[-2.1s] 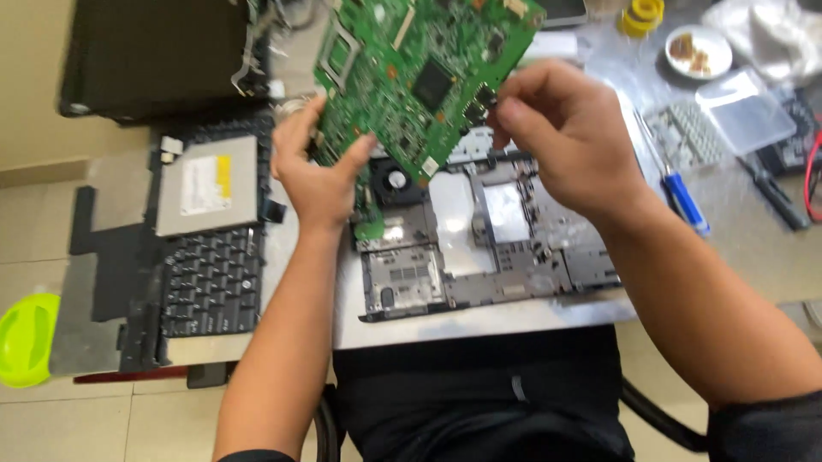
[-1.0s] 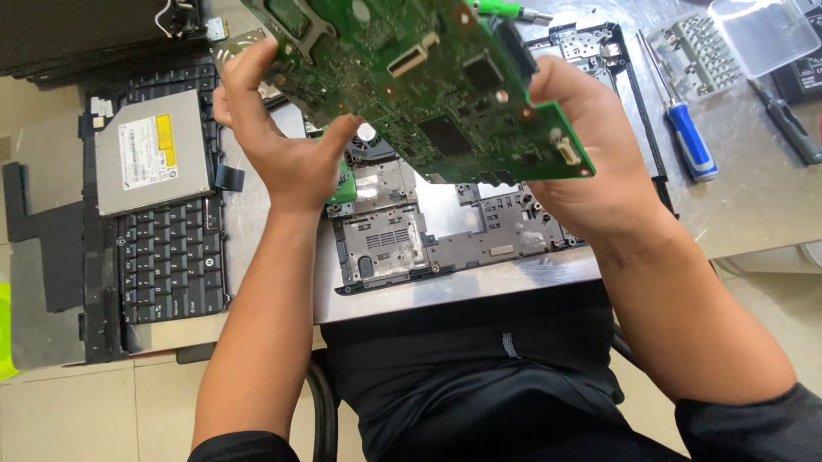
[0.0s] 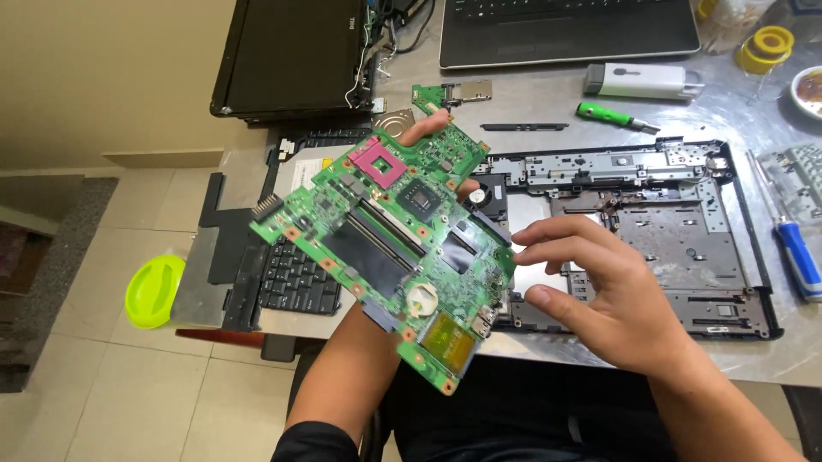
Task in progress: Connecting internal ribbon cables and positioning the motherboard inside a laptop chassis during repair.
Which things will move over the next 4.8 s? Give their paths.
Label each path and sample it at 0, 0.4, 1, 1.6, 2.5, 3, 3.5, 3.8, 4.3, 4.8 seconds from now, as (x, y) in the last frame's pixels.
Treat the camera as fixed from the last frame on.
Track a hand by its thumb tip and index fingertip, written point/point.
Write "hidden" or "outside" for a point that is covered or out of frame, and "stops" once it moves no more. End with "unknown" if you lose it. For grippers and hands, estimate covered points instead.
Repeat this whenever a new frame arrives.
green laptop motherboard: (396, 237) (455, 217) (565, 181) (635, 185) (732, 203) (702, 230) (677, 252) (691, 246) (774, 244) (710, 259)
left hand: (475, 189)/(441, 121) (463, 173)/(423, 117) (501, 183)/(455, 130) (479, 191)/(429, 104) (434, 159)/(431, 122) (441, 218)/(438, 206) (456, 208)/(455, 199) (483, 237)/(482, 196) (529, 235)/(521, 163) (554, 260)/(565, 192)
right hand: (528, 290)/(517, 263) (609, 280)/(566, 257) (649, 235)/(640, 223) (734, 199)/(731, 206) outside/(803, 203) unknown

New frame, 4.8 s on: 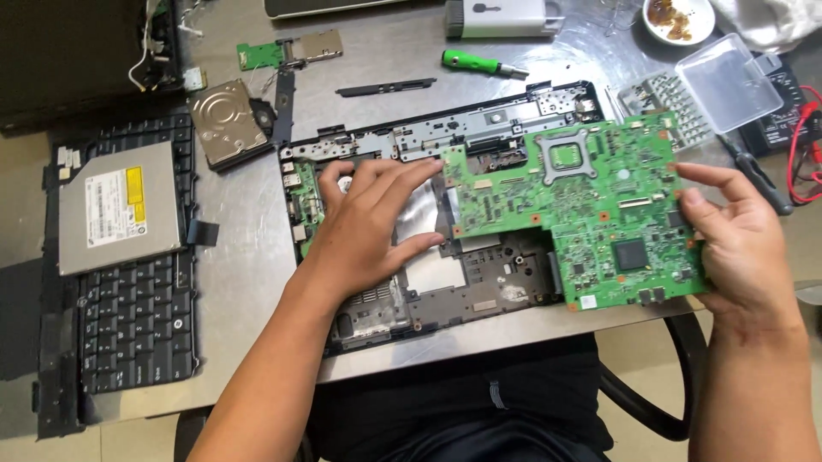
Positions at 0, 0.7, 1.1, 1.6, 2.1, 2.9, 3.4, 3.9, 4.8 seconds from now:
green laptop motherboard: (591, 208) (574, 212) (588, 246) (564, 221) (556, 213) stops
blue-handled screwdriver: (660, 171) (660, 171) (660, 171) (660, 171) (660, 171) (660, 171) (580, 146) (472, 111) (287, 127)
left hand: (442, 244)/(437, 165) (457, 266)/(439, 156) (461, 289)/(452, 170) (447, 268)/(439, 164) (446, 254)/(439, 160) (426, 249)/(406, 140) (348, 227)/(346, 153) (368, 227)/(350, 130) (365, 221)/(357, 141)
right hand: (682, 192)/(679, 169) (662, 189)/(656, 172) (689, 225)/(675, 205) (633, 216)/(630, 182) (626, 204)/(637, 177) (668, 203)/(687, 183) unknown

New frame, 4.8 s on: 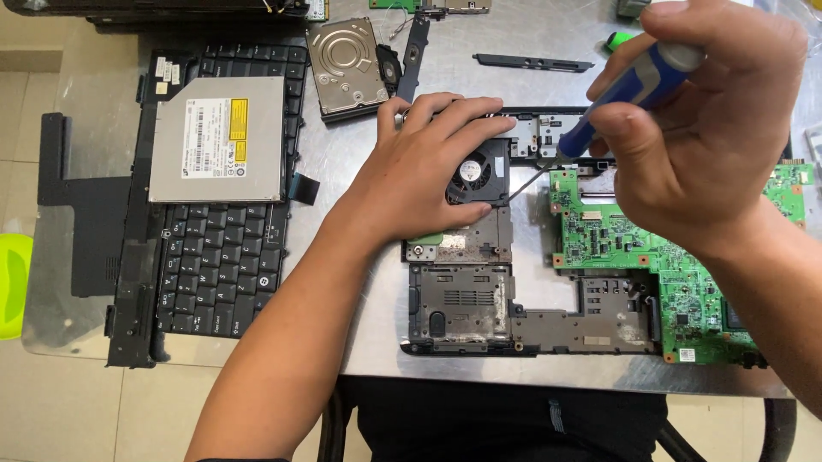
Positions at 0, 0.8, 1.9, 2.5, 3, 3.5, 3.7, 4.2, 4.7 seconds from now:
blue-handled screwdriver: (597, 124) (578, 139) (579, 137) (576, 141) (579, 137) (585, 140) (589, 135) (578, 156) (592, 147)
left hand: (484, 215)/(509, 123) (486, 214)/(509, 121) (488, 213)/(503, 162) (495, 211)/(502, 185) (496, 210)/(502, 193) (497, 209)/(503, 192) (501, 211)/(503, 194) (508, 211)/(511, 196) (512, 204)/(515, 189)
right hand: (609, 108)/(672, 24) (620, 107)/(617, 51) (624, 97)/(621, 37) (611, 114)/(609, 58) (637, 100)/(642, 36) (643, 106)/(632, 68) (658, 89)/(635, 46) (604, 137)/(619, 81) (675, 126)/(653, 78)

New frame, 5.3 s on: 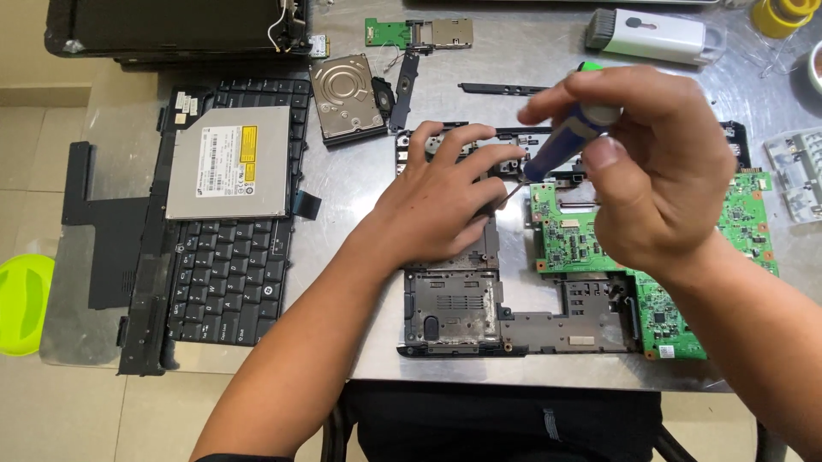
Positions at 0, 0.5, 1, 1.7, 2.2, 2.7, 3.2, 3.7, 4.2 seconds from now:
blue-handled screwdriver: (546, 157) (543, 165) (544, 151) (547, 155) (634, 144) outside outside outside outside
left hand: (486, 221)/(493, 201) (487, 219)/(491, 203) (483, 217)/(487, 205) (491, 221)/(493, 205) (501, 207)/(494, 195) (503, 193)/(489, 183) (742, 195)/(725, 186) outside outside
right hand: (583, 140)/(581, 92) (553, 141)/(574, 97) (589, 133)/(597, 75) (593, 141)/(603, 89) (742, 123)/(763, 70) outside outside outside outside

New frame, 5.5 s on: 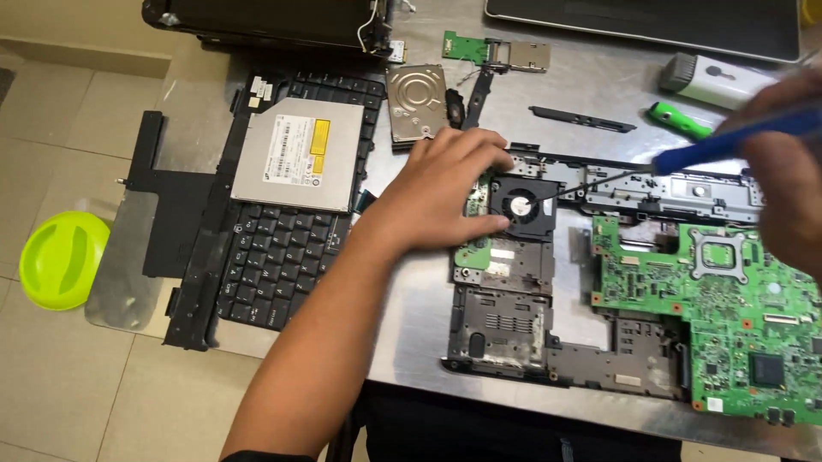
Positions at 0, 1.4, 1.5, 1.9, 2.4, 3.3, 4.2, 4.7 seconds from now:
blue-handled screwdriver: (687, 155) (532, 117) (528, 119) (539, 126) (544, 117) (537, 113) (546, 119) (551, 113)
left hand: (507, 230)/(513, 167) (495, 220)/(495, 185) (497, 200)/(498, 173) (526, 161)/(531, 149) (530, 160)/(519, 157) (534, 161)/(511, 158) (531, 160)/(517, 159) (526, 162)/(529, 150)
right hand: (741, 121)/(729, 127) (541, 112)/(554, 26) (519, 117)/(557, 40) (567, 82)/(559, 55) (567, 91)/(582, 43) (549, 86)/(569, 58) (549, 89)/(582, 36) (581, 64)/outside

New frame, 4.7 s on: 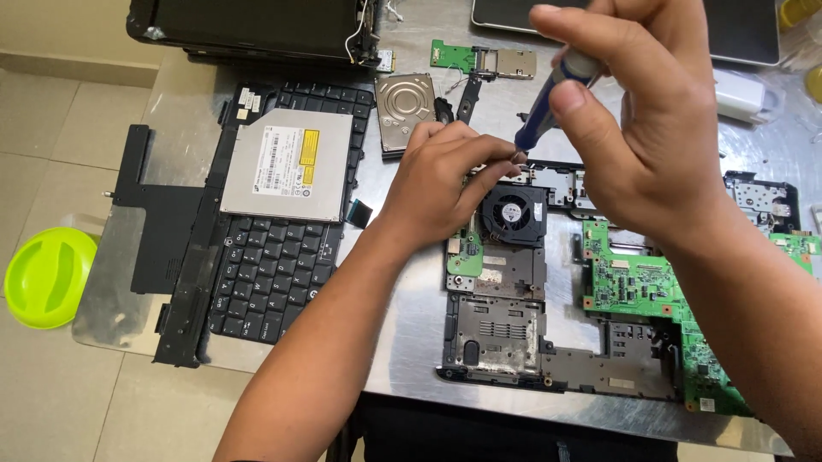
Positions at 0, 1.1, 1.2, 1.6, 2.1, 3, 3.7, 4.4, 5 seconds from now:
left hand: (513, 171)/(516, 158) (517, 173)/(505, 166) (517, 171)/(502, 164) (510, 169)/(509, 163) (514, 173)/(506, 168) (514, 171)/(501, 167) (515, 173)/(507, 165) (515, 174)/(516, 155) (518, 175)/(509, 166)
right hand: (562, 77)/(543, 15) (527, 105)/(557, 56) (544, 89)/(581, 18) (544, 100)/(566, 49) (531, 103)/(550, 66) (534, 101)/(545, 56) (539, 97)/(566, 55) (547, 106)/(567, 62) (553, 121)/(595, 69)

